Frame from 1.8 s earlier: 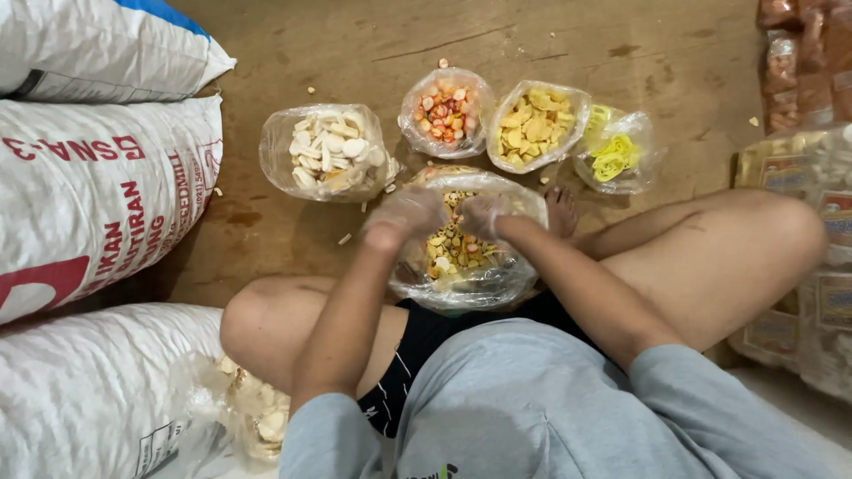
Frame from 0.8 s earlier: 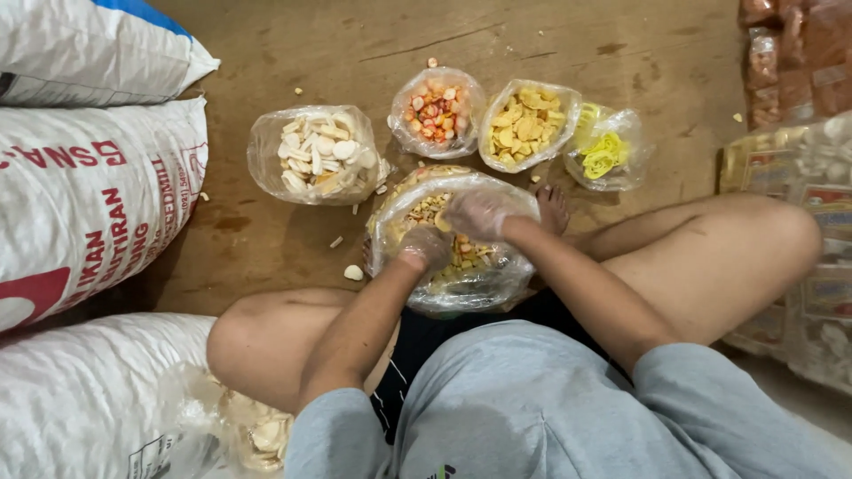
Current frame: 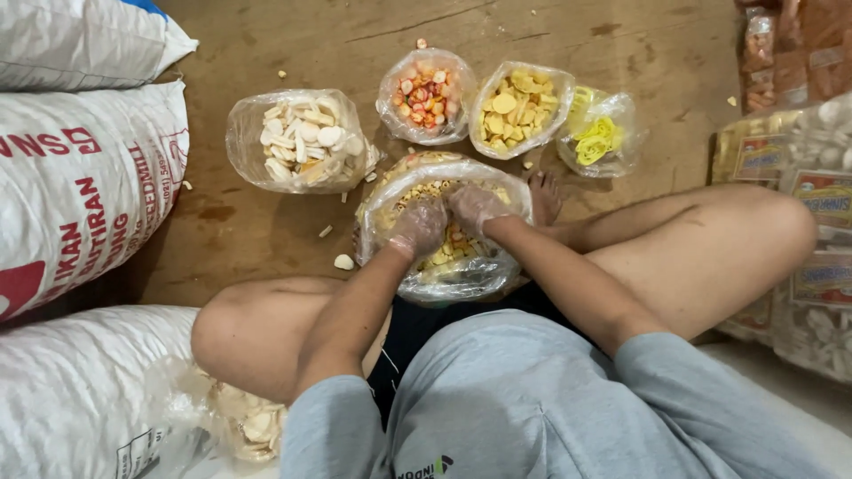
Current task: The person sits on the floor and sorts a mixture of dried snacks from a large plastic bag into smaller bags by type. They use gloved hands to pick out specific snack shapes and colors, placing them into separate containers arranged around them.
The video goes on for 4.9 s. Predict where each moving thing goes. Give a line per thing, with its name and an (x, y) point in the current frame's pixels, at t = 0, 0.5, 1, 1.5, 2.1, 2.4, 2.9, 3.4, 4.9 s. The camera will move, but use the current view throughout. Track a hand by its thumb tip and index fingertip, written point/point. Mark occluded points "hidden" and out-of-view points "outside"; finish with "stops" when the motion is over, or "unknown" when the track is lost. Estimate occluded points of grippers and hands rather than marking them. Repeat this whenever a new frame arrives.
handful of yellow snacks: hidden hidden hidden hidden hidden hidden (450, 200) (457, 210) (517, 118)
left hand: (442, 229)/(442, 211) (428, 227)/(423, 221) (424, 225)/(418, 227) (399, 222)/(395, 200) (431, 218)/(425, 202) (440, 228)/(434, 227) (444, 225)/(444, 211) (455, 189)/(441, 188) (496, 104)/(496, 110)
right hand: (455, 208)/(460, 213) (468, 198)/(474, 194) (454, 211)/(450, 201) (439, 197)/(446, 217) (446, 221)/(452, 220) (449, 234)/(457, 231) (459, 199)/(458, 189) (464, 187)/(467, 187) (551, 82)/(542, 90)

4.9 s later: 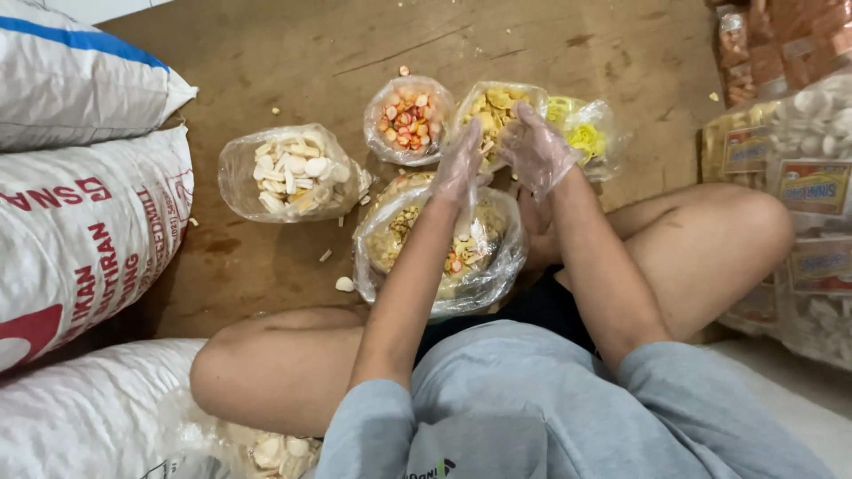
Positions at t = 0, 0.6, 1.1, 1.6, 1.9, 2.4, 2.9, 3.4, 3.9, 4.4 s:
handful of yellow snacks: hidden hidden hidden (438, 234) (440, 224) stops
few white crackers: hidden hidden hidden hidden hidden hidden (456, 219) (452, 230) (438, 226) (423, 222)
left hand: (471, 122)/(475, 127) (437, 243)/(430, 244) (432, 253)/(430, 253) (400, 254)/(401, 238) (401, 268)/(412, 241) (410, 210)/(421, 217) (407, 208)/(413, 217) (438, 224)/(430, 219) (459, 226)/(444, 207) (448, 229)/(436, 213)
right hand: (520, 97)/(517, 105) (447, 240)/(455, 230) (439, 255)/(440, 247) (437, 217)/(440, 219) (445, 210)/(437, 216) (446, 204)/(446, 218) (445, 206)/(443, 213) (441, 205)/(428, 206) (441, 199)/(438, 200) (439, 210)/(435, 212)

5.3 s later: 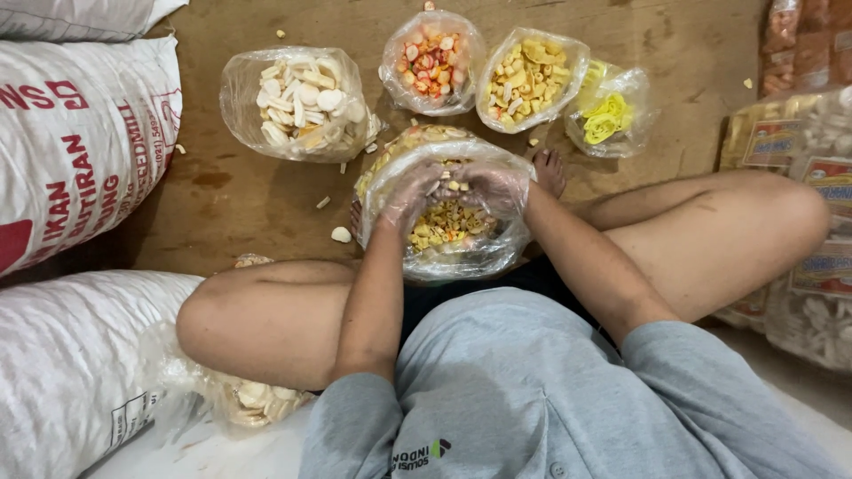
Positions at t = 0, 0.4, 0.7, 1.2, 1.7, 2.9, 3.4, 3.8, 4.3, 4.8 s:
handful of yellow snacks: (457, 185) (473, 179) (536, 92) hidden hidden hidden hidden hidden hidden hidden
few white crackers: (443, 174) (414, 174) (296, 127) hidden hidden hidden hidden hidden hidden hidden
handful of yellow snacks: hidden hidden hidden hidden hidden hidden (441, 174) (442, 175) (465, 184) (528, 94)
left hand: (441, 171)/(441, 173) (419, 159)/(422, 156) (278, 102)/(286, 92) (219, 126)/(245, 108) (402, 149)/(408, 166) (437, 197)/(433, 202) (416, 175)/(420, 179) (414, 192)/(408, 186) (464, 173)/(473, 170) (412, 209)/(411, 210)
right hand: (454, 176)/(446, 175) (466, 160)/(461, 174) (532, 72)/(529, 72) (590, 54)/(571, 72) (464, 158)/(476, 170) (460, 199)/(463, 205) (459, 173)/(455, 174) (453, 162)/(443, 174) (460, 158)/(458, 165) (536, 75)/(507, 88)

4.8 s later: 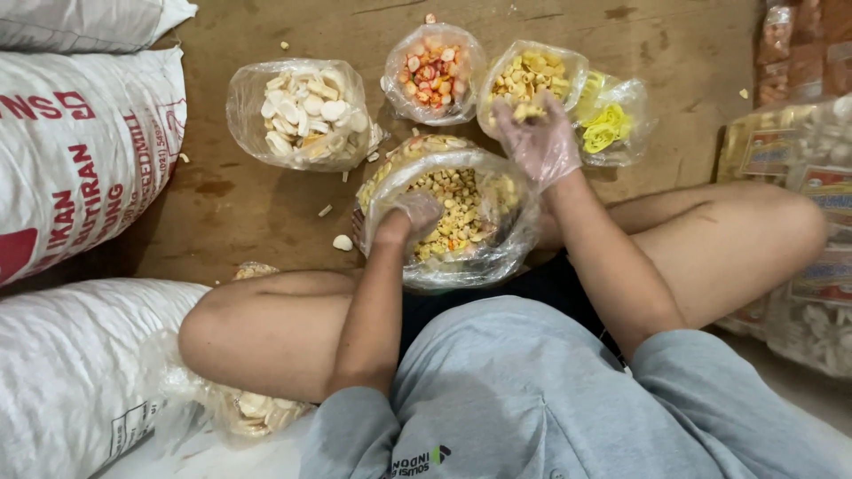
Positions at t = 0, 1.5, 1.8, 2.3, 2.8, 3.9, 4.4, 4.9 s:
handful of yellow snacks: hidden hidden hidden (442, 207) (447, 195) (470, 195) (529, 113) hidden
left hand: (415, 221)/(413, 221) (439, 199)/(434, 197) (426, 199)/(416, 200) (427, 195)/(428, 204) (398, 187)/(420, 201) (447, 188)/(454, 205) (488, 102)/(485, 101) (498, 66)/(494, 69)
right hand: (536, 92)/(508, 104) (463, 196)/(468, 196) (450, 211)/(459, 208) (446, 189)/(453, 202) (456, 173)/(455, 182) (460, 189)/(460, 195) (539, 86)/(532, 88) (589, 72)/(553, 86)

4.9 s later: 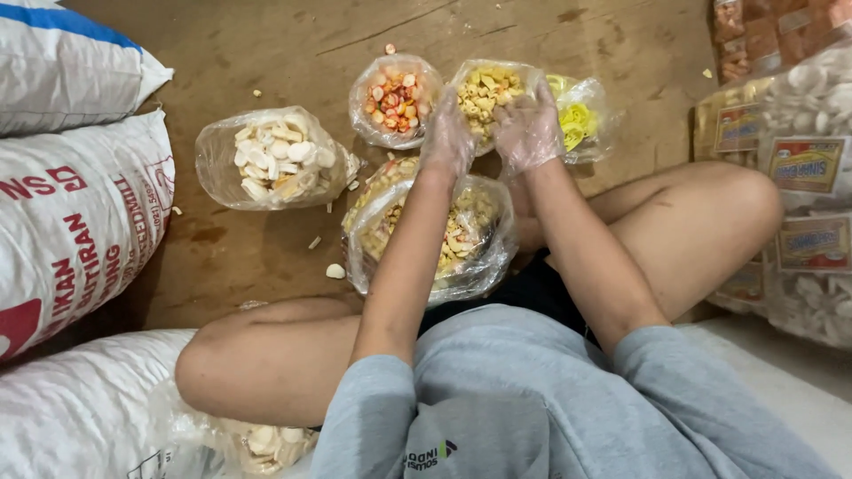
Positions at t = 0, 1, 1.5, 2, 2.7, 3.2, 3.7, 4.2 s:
handful of mixed snacks: hidden hidden hidden (432, 234) (429, 224) (420, 218) (419, 217) (426, 220)
left hand: (449, 87)/(452, 88) (409, 244)/(402, 239) (405, 223)/(394, 222) (383, 240)/(402, 227) (403, 209)/(406, 218) (382, 211)/(395, 225) (385, 213)/(397, 216) (406, 201)/(420, 211)
right hand: (540, 80)/(513, 96) (437, 240)/(435, 240) (430, 230)/(431, 225) (436, 211)/(439, 216) (430, 203)/(427, 212) (440, 207)/(427, 207) (424, 205)/(415, 210) (437, 199)/(432, 205)

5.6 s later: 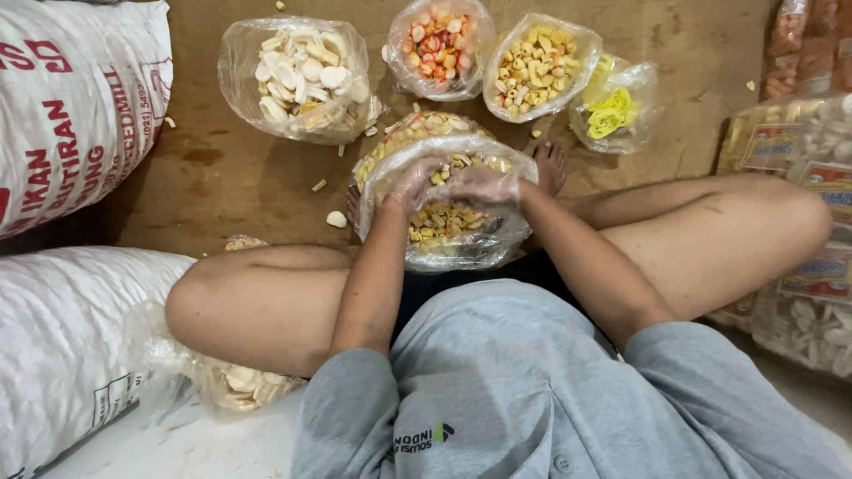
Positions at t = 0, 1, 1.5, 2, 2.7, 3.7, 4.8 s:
handful of mixed snacks: (450, 170) (542, 83) (529, 94) hidden hidden hidden hidden
left hand: (445, 158)/(449, 162) (540, 69)/(530, 68) (528, 75)/(529, 66) (556, 46)/(553, 33) (346, 101)/(325, 74) (471, 196)/(457, 191) (447, 201)/(444, 195)
right hand: (444, 195)/(449, 205) (599, 41)/(588, 37) (531, 81)/(541, 73) (557, 57)/(569, 48) (457, 132)/(455, 133) (456, 192)/(466, 200) (477, 197)/(473, 184)

